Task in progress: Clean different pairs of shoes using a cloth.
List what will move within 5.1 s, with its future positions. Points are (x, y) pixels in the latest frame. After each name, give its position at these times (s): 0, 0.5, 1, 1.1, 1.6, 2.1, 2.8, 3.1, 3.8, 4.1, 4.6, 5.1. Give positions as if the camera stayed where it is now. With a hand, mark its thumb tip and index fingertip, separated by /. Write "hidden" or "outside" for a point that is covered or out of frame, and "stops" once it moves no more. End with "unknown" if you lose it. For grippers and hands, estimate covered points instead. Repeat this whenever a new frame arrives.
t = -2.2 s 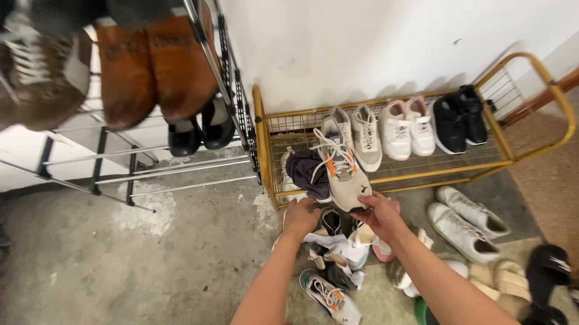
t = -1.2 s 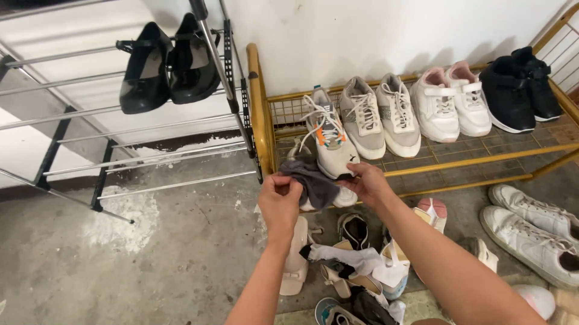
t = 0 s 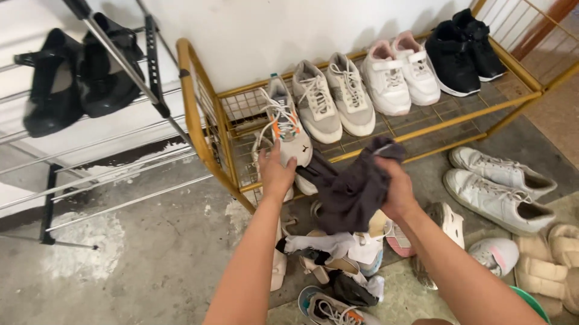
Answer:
white sneaker with orange accents: (288, 126) (279, 121) (280, 131) (277, 130) (292, 130) stops
white sneaker with orange accents: (337, 311) (337, 311) (337, 311) (337, 311) (337, 311) (337, 311) (337, 311) (337, 311) (337, 311) outside outside hidden
dark purple-gray cloth: (351, 188) (375, 203) (368, 201) (368, 208) (382, 229) (386, 229) (377, 258) (374, 268) (378, 288) (380, 289) (413, 283) outside
left hand: (294, 159)/(276, 141) (295, 157)/(278, 140) (299, 176)/(283, 154) (305, 186)/(283, 158) (358, 213)/(353, 204) (355, 216)/(352, 197) (322, 273)/(320, 266) (322, 298)/(319, 282) (315, 297)/(314, 288) (317, 292)/(317, 287) (329, 318)/(327, 305) unknown
right hand: (381, 161)/(373, 157) (414, 173)/(395, 169) (405, 171)/(386, 175) (410, 169)/(393, 176) (374, 206)/(371, 215) (383, 229)/(379, 220) (371, 250)/(367, 241) (371, 260)/(367, 253) (380, 295)/(380, 280) (384, 295)/(384, 280) (405, 261)/(419, 221) outside/(538, 303)

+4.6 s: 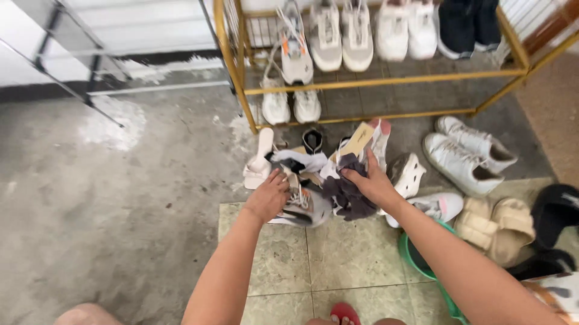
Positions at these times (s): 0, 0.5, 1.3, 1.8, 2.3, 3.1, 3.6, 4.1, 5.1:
white sneaker with orange accents: (300, 205) outside hidden hidden hidden hidden hidden hidden hidden
dark purple-gray cloth: (348, 191) (395, 170) outside hidden hidden hidden hidden outside hidden
left hand: (282, 203)/(284, 196) (342, 123)/(313, 79) unknown
right hand: (346, 171)/(368, 149) (389, 56)/(361, 121) unknown

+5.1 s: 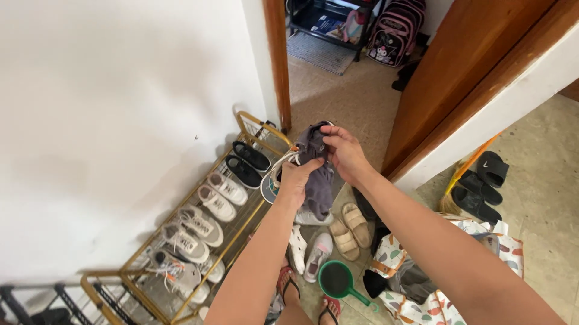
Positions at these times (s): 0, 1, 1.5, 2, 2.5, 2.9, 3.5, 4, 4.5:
white sneaker with orange accents: (285, 172) (285, 136) (312, 131) (265, 168) (244, 234) (209, 279) outside outside outside
dark purple-gray cloth: (317, 169) (298, 142) (295, 150) (301, 171) (264, 224) (209, 290) outside outside outside
left hand: (321, 160)/(318, 154) (293, 128)/(293, 131) (280, 128)/(291, 130) (247, 181)/(250, 175) (234, 240)/(239, 231) (201, 299)/(202, 290) outside outside outside
right hand: (328, 138)/(322, 130) (320, 116)/(318, 111) (292, 141)/(306, 122) (325, 136)/(312, 138) (254, 224)/(248, 197) (211, 289)/(197, 266) outside outside outside

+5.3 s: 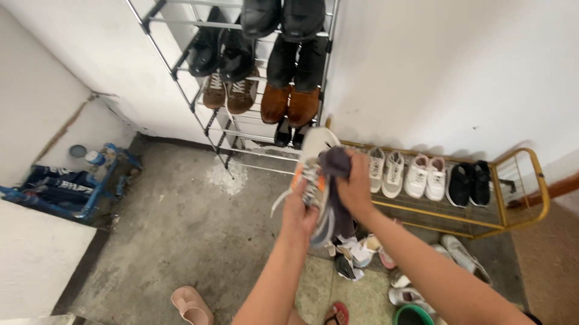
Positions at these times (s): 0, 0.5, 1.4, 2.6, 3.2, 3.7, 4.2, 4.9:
white sneaker with orange accents: (314, 178) (287, 156) (240, 136) (254, 142) (243, 132) (246, 124) (244, 118) (230, 106)
dark purple-gray cloth: (337, 185) (302, 173) (289, 146) (237, 135) (276, 125) (276, 127) (251, 137) (250, 151)
left hand: (304, 181)/(309, 177) (276, 157)/(280, 152) (230, 131)/(245, 137) (265, 170)/(266, 152) (269, 144)/(273, 144) (246, 128)/(255, 127) (223, 117)/(234, 111) (213, 113)/(219, 101)
right hand: (341, 171)/(347, 152) (306, 178)/(310, 156) (288, 127)/(300, 109) (221, 142)/(201, 124) (279, 119)/(278, 104) (286, 116)/(285, 97) (256, 149)/(252, 123) (257, 153)/(262, 140)

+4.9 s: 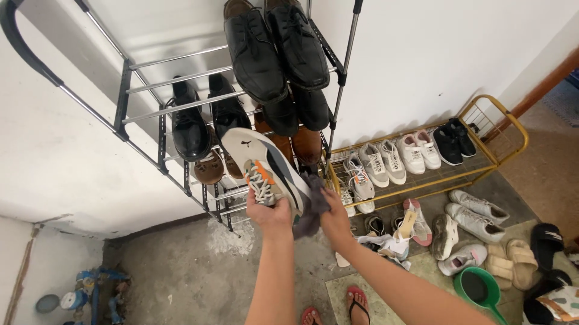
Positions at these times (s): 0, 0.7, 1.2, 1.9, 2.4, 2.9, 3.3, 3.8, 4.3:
white sneaker with orange accents: (267, 172) (270, 171) (285, 180) (279, 181) (300, 191) (286, 171) (279, 178) (304, 189) (392, 190)
dark purple-gray cloth: (311, 207) (308, 230) (329, 219) (312, 199) (317, 191) (328, 207) (323, 205) (332, 172) (392, 242)
left hand: (252, 188)/(253, 173) (306, 186)/(303, 187) (290, 174)/(288, 177) (292, 180)/(294, 184) (283, 187)/(293, 182) (319, 191)/(312, 197) (304, 183)/(303, 193) (299, 182)/(309, 184) (380, 179)/(390, 182)
right hand: (320, 205)/(317, 190) (310, 183)/(303, 184) (326, 194)/(327, 180) (307, 170)/(303, 157) (326, 187)/(323, 173) (312, 164)/(305, 150) (300, 173)/(300, 167) (331, 194)/(342, 171) (441, 191)/(414, 183)

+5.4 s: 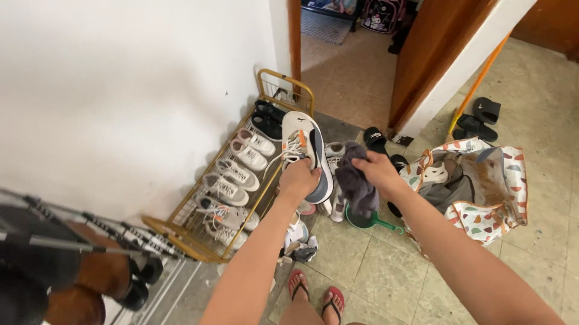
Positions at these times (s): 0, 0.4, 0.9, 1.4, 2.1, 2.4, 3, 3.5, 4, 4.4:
white sneaker with orange accents: (305, 154) (306, 132) (331, 91) (349, 69) (332, 31) (322, 11) outside outside outside outside
dark purple-gray cloth: (356, 181) (349, 142) (366, 112) (378, 80) (349, 46) (337, 26) outside outside outside outside
left hand: (319, 170)/(310, 171) (317, 142)/(308, 140) (342, 103)/(333, 101) (357, 84)/(349, 82) (339, 44)/(347, 12) (329, 19)/(332, 12) outside outside outside outside
right hand: (353, 160)/(350, 162) (358, 119)/(370, 111) (370, 92)/(372, 86) (380, 67)/(384, 57) (351, 26)/(353, 21) (335, 10)/(344, 2) outside outside outside outside

